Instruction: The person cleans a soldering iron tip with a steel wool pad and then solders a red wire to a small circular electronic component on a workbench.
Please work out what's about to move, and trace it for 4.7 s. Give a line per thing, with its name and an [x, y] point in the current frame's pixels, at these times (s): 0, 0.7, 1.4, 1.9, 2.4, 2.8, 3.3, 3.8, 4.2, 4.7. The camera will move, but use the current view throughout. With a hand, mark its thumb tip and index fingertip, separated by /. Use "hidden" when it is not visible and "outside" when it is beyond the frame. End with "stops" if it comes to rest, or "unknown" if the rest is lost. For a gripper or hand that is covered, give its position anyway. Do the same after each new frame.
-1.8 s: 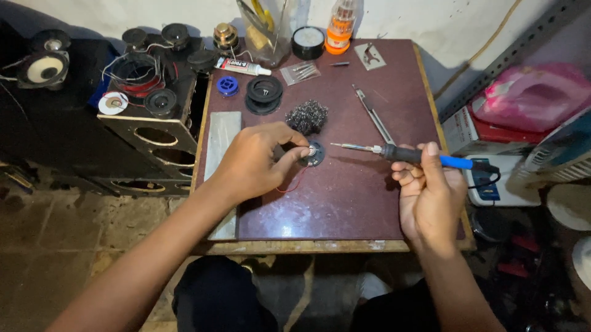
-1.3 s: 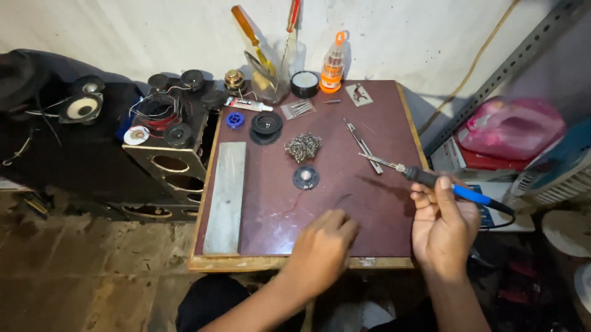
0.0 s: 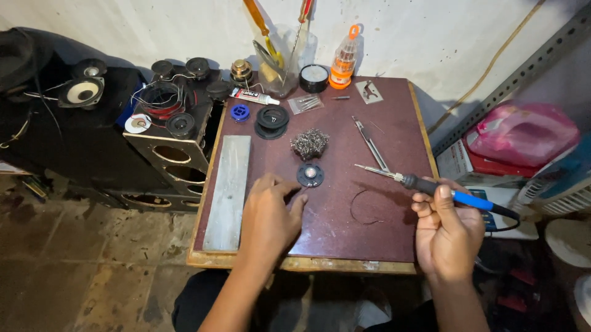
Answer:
blue-handled soldering iron: [425, 185] [421, 185] [427, 184] [407, 191] [420, 193] [414, 194] [419, 194] [411, 192] [398, 198] [391, 203]
small round speaker: [310, 174] [310, 174] [352, 192] [387, 215] [402, 207] [393, 210] [397, 210] [396, 207] [384, 214] [379, 213]
thin red wire: hidden hidden [338, 212] [363, 231] [374, 213] [364, 212] [366, 215] [369, 216] hidden hidden
left hand: [304, 197]/[299, 186] [315, 192]/[302, 164] [355, 210]/[328, 161] [384, 228]/[366, 200] [393, 237]/[382, 230] [382, 228]/[383, 222] [385, 232]/[388, 227] [389, 237]/[395, 244] [359, 215]/[350, 187] [361, 222]/[359, 217]
right hand: [440, 187]/[438, 183] [436, 188]/[437, 182] [428, 199]/[430, 196] [413, 214]/[403, 210] [429, 217]/[422, 218] [423, 220]/[416, 219] [426, 217]/[419, 215] [426, 214]/[413, 215] [413, 217]/[405, 218] [404, 215]/[396, 216]

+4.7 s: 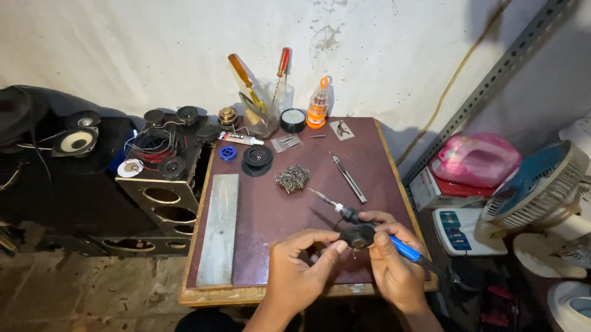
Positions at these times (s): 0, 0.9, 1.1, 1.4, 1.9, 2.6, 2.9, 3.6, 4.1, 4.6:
blue-handled soldering iron: [367, 225] [400, 206] [406, 208] [411, 213] [398, 217] [400, 218] [396, 218] [407, 214] stops
small round speaker: [357, 236] [302, 222] stops
steel wool pad: [293, 178] [293, 178] [300, 177] [318, 194] [326, 205] [325, 208] [328, 209] [319, 206] stops
left hand: [342, 245]/[340, 240] [297, 198]/[283, 177] [295, 202]/[304, 162] [320, 215]/[313, 175] [322, 226]/[322, 190] [319, 228]/[322, 195] [323, 231]/[326, 197] [309, 224]/[317, 192] [319, 226]/[321, 196] [312, 222]/[317, 195]
right hand: [379, 235]/[372, 237] [423, 208]/[419, 204] [430, 210]/[424, 204] [435, 214]/[431, 209] [417, 218]/[414, 212] [418, 219]/[418, 213] [414, 219]/[413, 214] [428, 213]/[422, 208] [420, 214]/[416, 209] [423, 214]/[419, 211]

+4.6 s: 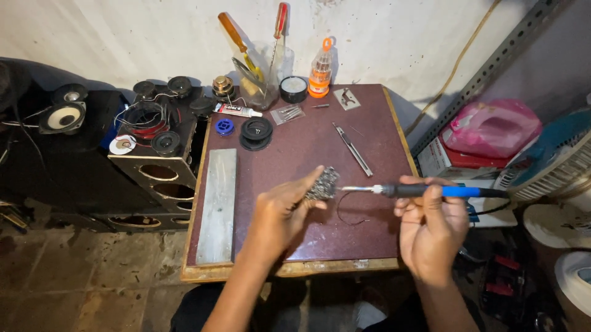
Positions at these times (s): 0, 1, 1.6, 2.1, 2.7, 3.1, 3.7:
blue-handled soldering iron: [411, 190] [404, 192] [414, 167] [401, 160] [404, 137] [383, 123] [369, 111]
steel wool pad: [322, 184] [328, 187] [288, 172] stops
left hand: [314, 199]/[319, 170] [314, 205]/[326, 173] [299, 176]/[289, 143] [422, 173]/[423, 187] [410, 148]/[403, 149] [409, 147]/[397, 138] [334, 211]/[334, 186]
right hand: [433, 189]/[429, 185] [424, 192]/[421, 186] [432, 178]/[429, 164] [420, 190]/[423, 170] [412, 173]/[423, 157] [396, 146]/[398, 142] [381, 131]/[383, 134]

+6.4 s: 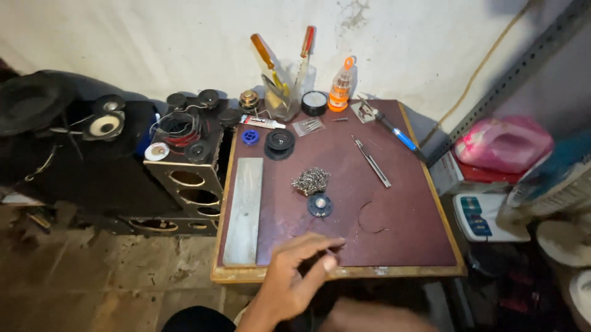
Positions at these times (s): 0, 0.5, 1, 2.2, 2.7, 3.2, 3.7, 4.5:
small round speaker: [319, 205] [319, 205] [319, 205] [327, 195] [328, 198] [328, 198] [326, 197] [301, 181]
thin red wire: [301, 229] [301, 229] [301, 229] [342, 234] [346, 235] [348, 237] [348, 237] [330, 214]
left hand: [332, 258]/[344, 238] [284, 166]/[288, 157] [281, 170]/[285, 160] [335, 197]/[338, 179] [344, 207]/[339, 183] [343, 206]/[339, 182] [341, 205]/[335, 179] [316, 184]/[308, 163]
right hand: [336, 330]/[311, 320] [357, 182]/[355, 167] [324, 221]/[323, 212] [346, 206]/[344, 201] [351, 207]/[349, 201] [354, 206]/[351, 202] [355, 203]/[351, 200] [391, 192]/[384, 188]

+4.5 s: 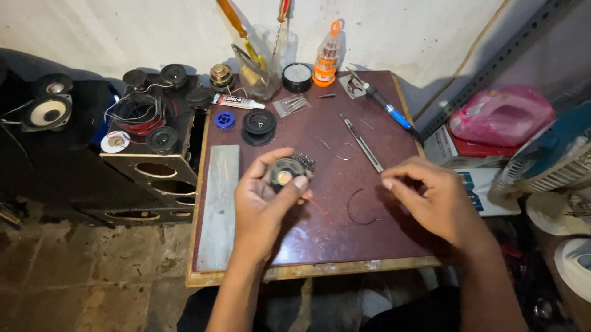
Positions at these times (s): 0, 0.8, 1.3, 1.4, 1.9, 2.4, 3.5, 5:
small round speaker: [286, 174] [299, 179] [308, 181] [308, 182] [321, 189] [318, 186] [327, 195] [328, 196]
thin black wire: [349, 207] [358, 191] [337, 212] [338, 212] [357, 184] [362, 192] [355, 203] [354, 209]
thin red wire: [320, 210] [334, 215] [343, 217] [343, 218] [352, 223] [350, 219] [350, 230] [351, 232]
left hand: [304, 180]/[293, 153] [319, 187]/[308, 160] [327, 191]/[320, 166] [325, 191]/[318, 164] [342, 202]/[334, 170] [338, 196]/[330, 169] [344, 207]/[337, 165] [341, 209]/[333, 160]
right hand: [390, 183]/[382, 179] [367, 202]/[363, 198] [350, 215]/[346, 212] [347, 216]/[347, 211] [365, 185]/[361, 172] [364, 192]/[359, 189] [357, 201]/[351, 203] [358, 206]/[354, 203]

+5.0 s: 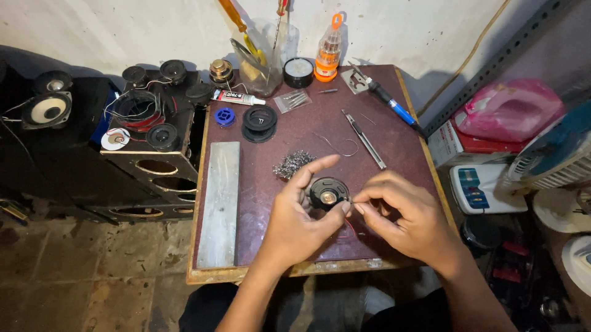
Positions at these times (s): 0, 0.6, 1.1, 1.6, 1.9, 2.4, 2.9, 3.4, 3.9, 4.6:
small round speaker: [329, 194] [326, 196] [325, 198] [319, 194] [319, 195] [320, 197] [323, 199] [335, 204] [320, 197] [321, 199]
thin red wire: [352, 230] hidden hidden hidden [348, 234] [348, 236] [350, 240] [348, 242] stops
left hand: [342, 207]/[334, 157] [342, 214]/[343, 170] [342, 212]/[338, 162] [337, 207]/[330, 155] [336, 206]/[326, 152] [338, 208]/[327, 154] [341, 212]/[332, 158] [348, 219]/[350, 161] [337, 208]/[327, 155] [340, 215]/[332, 164]
right hand: [360, 204]/[355, 200] [355, 207]/[352, 204] [353, 207]/[351, 204] [360, 202]/[354, 194] [356, 207]/[352, 205] [353, 207]/[351, 206] [350, 208]/[349, 206] [358, 212]/[357, 213] [358, 208]/[355, 205] [355, 213]/[347, 210]

